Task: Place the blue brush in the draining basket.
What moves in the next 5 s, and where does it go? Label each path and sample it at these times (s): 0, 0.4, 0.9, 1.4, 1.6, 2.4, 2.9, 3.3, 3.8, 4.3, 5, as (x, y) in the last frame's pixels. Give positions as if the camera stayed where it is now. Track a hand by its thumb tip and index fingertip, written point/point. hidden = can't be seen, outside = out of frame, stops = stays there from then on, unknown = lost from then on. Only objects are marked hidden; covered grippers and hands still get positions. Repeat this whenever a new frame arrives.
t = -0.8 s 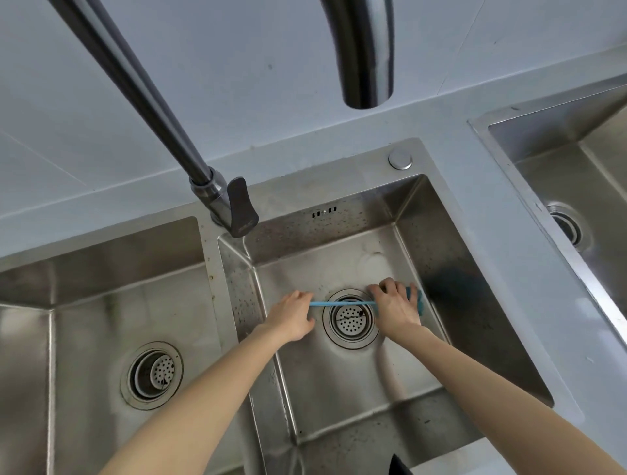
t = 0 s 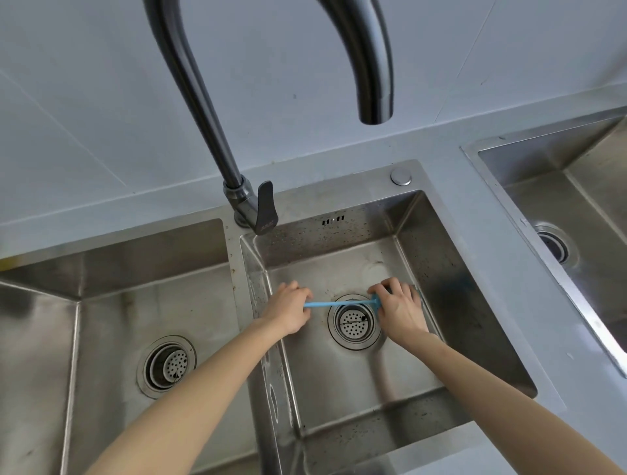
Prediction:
blue sponge-head bottle brush: (359, 303) (347, 300) (299, 328) (251, 351) (218, 350) outside outside outside outside outside outside
left hand: (309, 303)/(313, 292) (302, 292)/(306, 289) (278, 302)/(271, 289) (219, 325)/(222, 287) (189, 361)/(186, 310) outside outside outside outside outside outside
right hand: (381, 300)/(369, 285) (368, 303)/(364, 287) (294, 324)/(289, 299) (237, 316)/(241, 300) (197, 310)/(205, 293) outside outside outside outside outside outside

